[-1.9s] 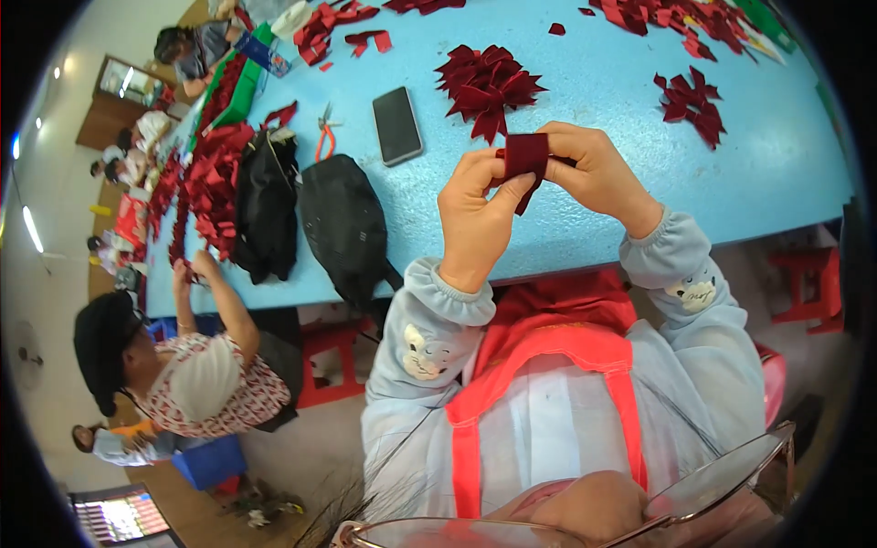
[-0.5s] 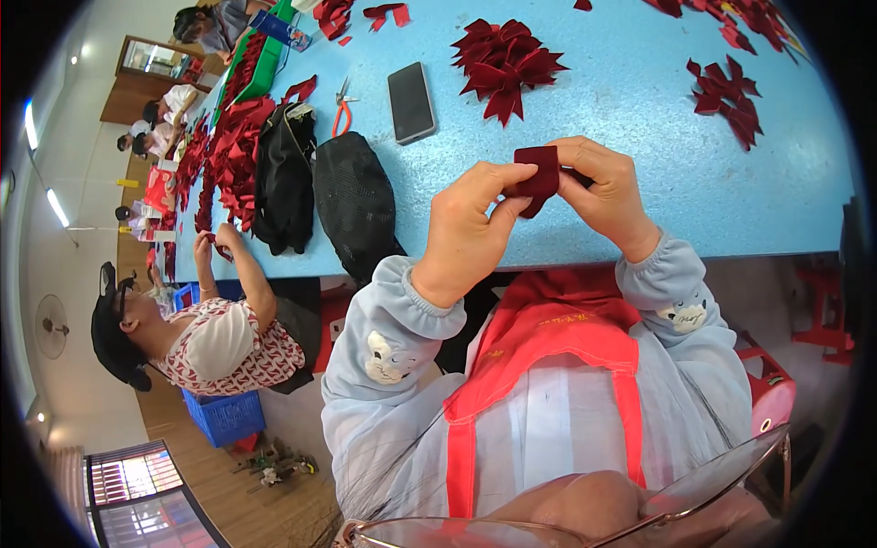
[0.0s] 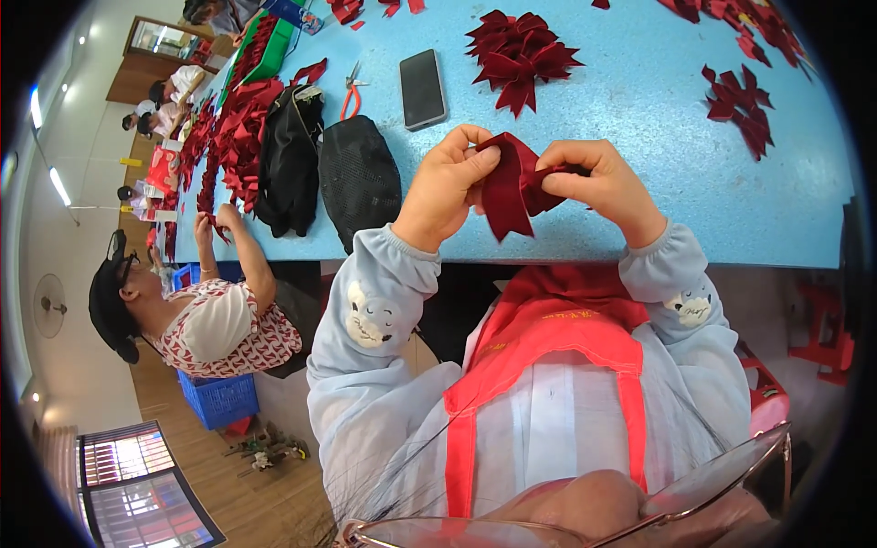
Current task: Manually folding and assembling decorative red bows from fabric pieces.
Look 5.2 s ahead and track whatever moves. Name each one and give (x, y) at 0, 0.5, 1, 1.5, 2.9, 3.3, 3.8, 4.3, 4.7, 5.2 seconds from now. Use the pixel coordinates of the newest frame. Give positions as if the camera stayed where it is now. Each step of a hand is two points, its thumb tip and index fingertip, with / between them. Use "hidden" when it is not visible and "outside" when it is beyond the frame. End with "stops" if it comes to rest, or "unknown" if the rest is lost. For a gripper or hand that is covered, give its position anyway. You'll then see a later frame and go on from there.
dark red velvet ribbon bow: (521, 185) (503, 167) (510, 178) (515, 174) (516, 185) (514, 195) (510, 203) (518, 203) (521, 199) (516, 179)
left hand: (493, 150)/(501, 141) (476, 151)/(481, 145) (480, 176)/(490, 169) (481, 187)/(502, 175) (494, 193)/(506, 183) (491, 198)/(500, 189) (494, 208)/(499, 200) (494, 213)/(500, 201) (498, 194)/(507, 190) (503, 184)/(505, 176)
right hand: (551, 182)/(543, 180) (528, 156)/(528, 160) (524, 156)/(525, 163) (525, 151)/(522, 159) (537, 174)/(516, 179) (525, 184)/(512, 191) (515, 196)/(509, 201) (519, 202)/(513, 202) (518, 196)/(512, 197) (520, 173)/(534, 164)

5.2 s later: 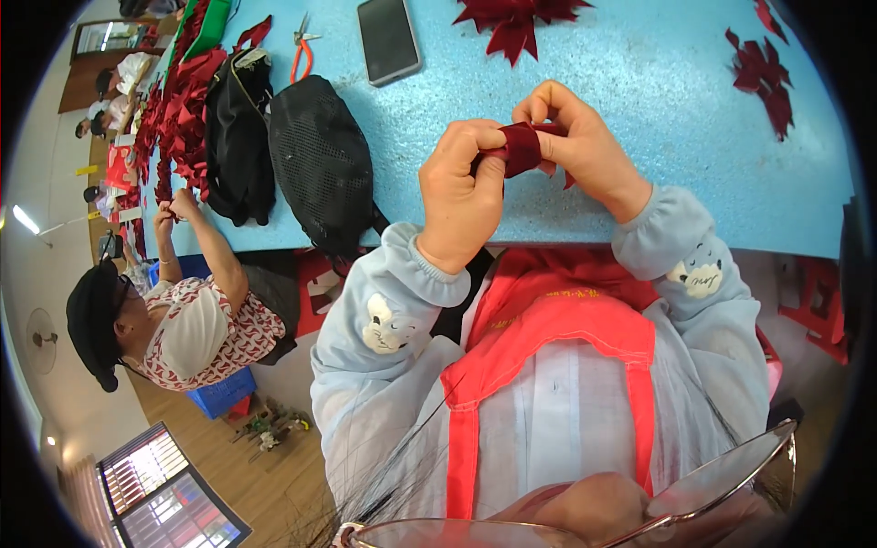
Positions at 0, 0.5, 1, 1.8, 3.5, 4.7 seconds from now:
dark red velvet ribbon bow: (519, 148) (506, 134) (507, 125) (529, 140) (524, 135) (522, 151)
left hand: (502, 154)/(505, 144) (491, 138)/(490, 126) (493, 132)/(493, 118) (510, 144)/(514, 128) (517, 151)/(512, 138) (505, 159)/(517, 150)
right hand: (526, 140)/(541, 129) (533, 131)/(531, 122) (533, 137)/(523, 122) (544, 138)/(538, 130) (554, 131)/(550, 133) (543, 147)/(546, 146)

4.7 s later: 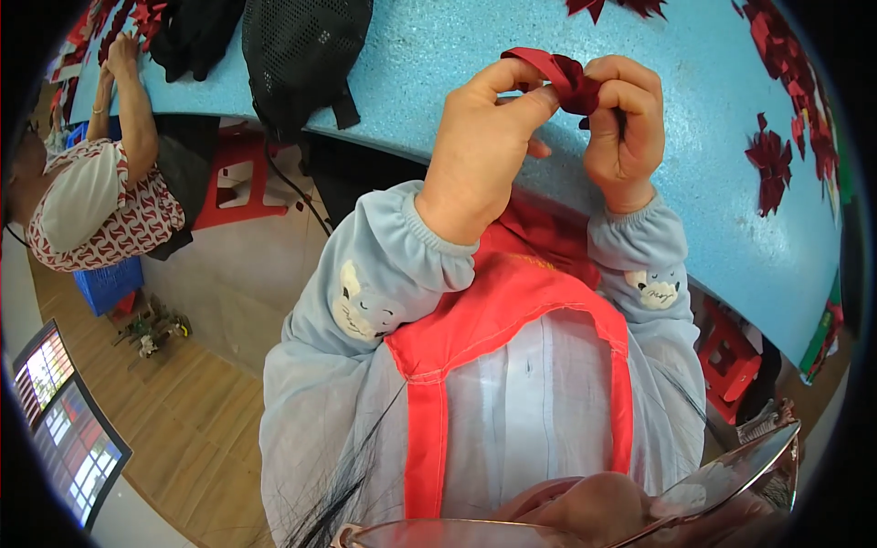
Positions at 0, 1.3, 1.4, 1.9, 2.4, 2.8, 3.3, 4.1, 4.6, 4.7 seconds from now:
dark red velvet ribbon bow: (569, 84) (574, 88) (576, 93) (541, 67) (555, 58) (558, 61) (568, 63) (554, 73) (571, 47) (583, 50)
left hand: (551, 81)/(559, 81) (563, 97)/(566, 89) (566, 97)/(570, 88) (523, 70)/(519, 63) (531, 63)/(536, 57) (535, 74)/(534, 61) (537, 64)/(555, 58) (527, 69)/(525, 58) (550, 69)/(552, 62) (559, 78)/(564, 69)
right hand: (591, 92)/(598, 92) (608, 97)/(616, 95) (609, 93)/(617, 91) (576, 75)/(577, 70) (585, 75)/(585, 64) (576, 74)/(580, 63) (584, 70)/(586, 62) (592, 76)/(597, 69) (577, 92)/(588, 79) (575, 86)/(584, 74)

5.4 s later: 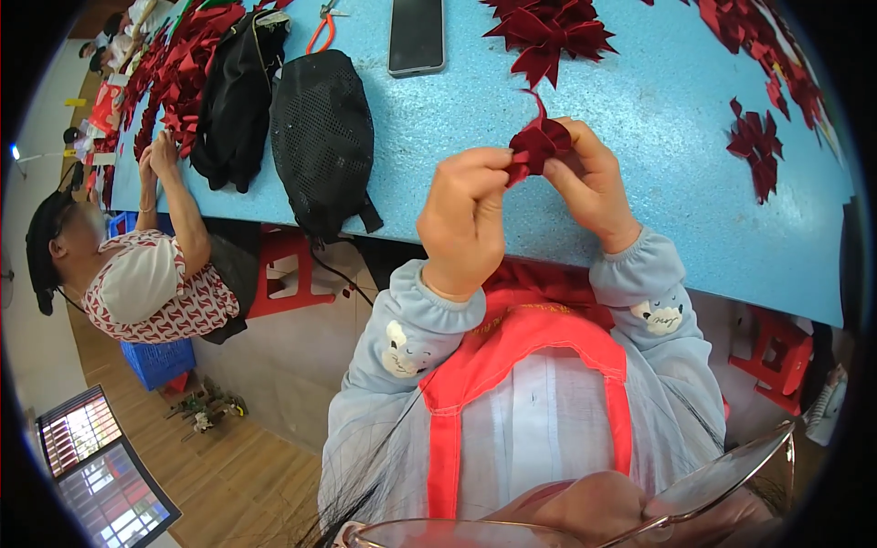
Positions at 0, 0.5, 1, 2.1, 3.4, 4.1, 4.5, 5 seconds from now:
dark red velvet ribbon bow: (539, 145) (523, 160) (535, 153) (536, 155) (539, 168) (537, 173) (532, 167) (527, 145)
left hand: (504, 179)/(502, 175) (498, 160)/(492, 156) (520, 164)/(513, 157) (506, 151)/(509, 147) (497, 152)/(504, 137) (518, 207)/(525, 191) (515, 202)/(508, 177) (513, 169)/(498, 152)
right hand: (547, 159)/(538, 140) (559, 143)/(551, 132) (553, 146)/(548, 129) (554, 127)/(547, 126) (568, 143)/(566, 138) (554, 169)/(560, 151) (562, 161)/(556, 149) (549, 132)/(545, 132)

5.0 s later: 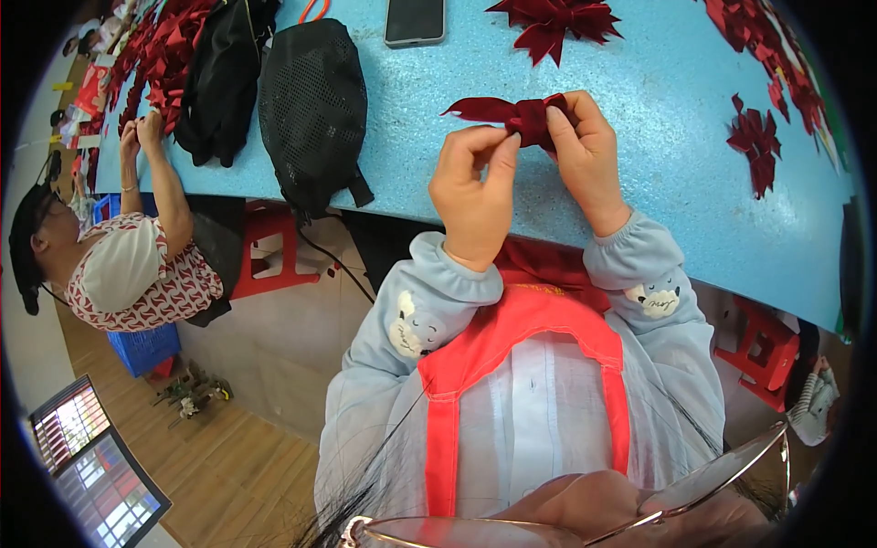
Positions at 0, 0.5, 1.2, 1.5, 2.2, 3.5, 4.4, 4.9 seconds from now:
dark red velvet ribbon bow: (530, 122) (532, 124) (525, 137) (520, 135) (524, 148) (511, 149) (528, 153) (526, 154)
left hand: (516, 145)/(501, 126) (512, 146)/(499, 134) (501, 138)/(507, 125) (501, 141)/(502, 121) (495, 145)/(513, 144) (487, 127)/(502, 133) (488, 127)/(498, 130) (482, 122)/(498, 131)
right hand: (553, 110)/(548, 109) (559, 113)/(551, 107) (553, 134)/(552, 114) (551, 128)/(549, 114) (547, 141)/(539, 129) (540, 155)/(525, 152) (558, 154)/(553, 149) (559, 156)/(549, 153)

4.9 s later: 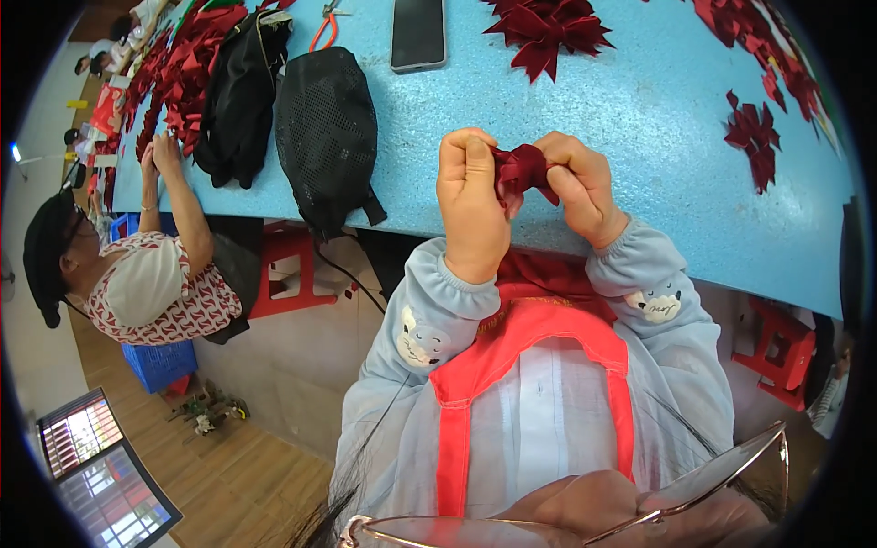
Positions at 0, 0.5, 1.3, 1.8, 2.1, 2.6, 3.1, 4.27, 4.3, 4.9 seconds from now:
dark red velvet ribbon bow: (525, 169) (528, 144) (536, 146) (534, 143) (529, 160) (532, 166) (538, 161) stops
left hand: (481, 141)/(497, 148) (480, 133)/(491, 124) (515, 169)/(509, 140) (490, 144)/(485, 126) (497, 141)/(500, 139) (492, 141)/(499, 133) (501, 157)/(509, 140) (515, 156)/(513, 152) (518, 156)/(515, 154) (517, 156)/(521, 164)
right hand: (556, 168)/(546, 166) (554, 142)/(548, 134) (559, 141)/(553, 133) (560, 132)/(551, 123) (551, 138)/(541, 139) (556, 140)/(545, 141) (564, 134)/(552, 135) (556, 130)/(546, 131) (556, 132)/(545, 133) (563, 131)/(557, 141)

